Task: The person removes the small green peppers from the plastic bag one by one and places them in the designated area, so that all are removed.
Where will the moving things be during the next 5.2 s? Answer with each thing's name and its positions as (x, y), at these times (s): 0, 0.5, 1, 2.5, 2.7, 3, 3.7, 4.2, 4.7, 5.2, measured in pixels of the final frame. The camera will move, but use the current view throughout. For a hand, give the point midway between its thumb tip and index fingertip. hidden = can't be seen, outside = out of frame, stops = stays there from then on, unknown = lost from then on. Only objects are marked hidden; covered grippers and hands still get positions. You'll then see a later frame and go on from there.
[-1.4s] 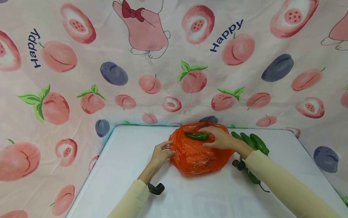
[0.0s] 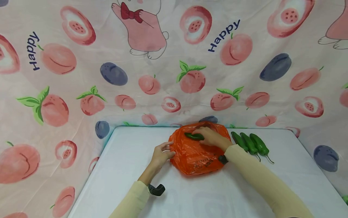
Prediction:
small green pepper: (197, 137) (196, 137) (196, 137) (197, 138) (196, 138) (195, 139) (198, 141) (209, 142) (226, 144) (240, 148)
right hand: (196, 138) (197, 139) (197, 139) (199, 140) (198, 140) (197, 141) (200, 143) (211, 144) (228, 147) (242, 151)

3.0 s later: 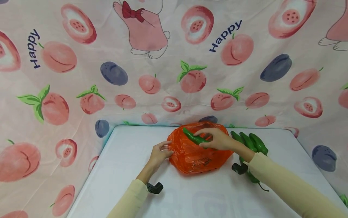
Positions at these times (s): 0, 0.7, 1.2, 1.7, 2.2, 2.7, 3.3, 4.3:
small green pepper: (195, 139) (199, 141) (209, 142) (226, 144) (240, 148) (252, 156) (261, 164) (262, 171)
right hand: (198, 141) (200, 143) (211, 144) (228, 147) (242, 151) (251, 154) (260, 161) (260, 168)

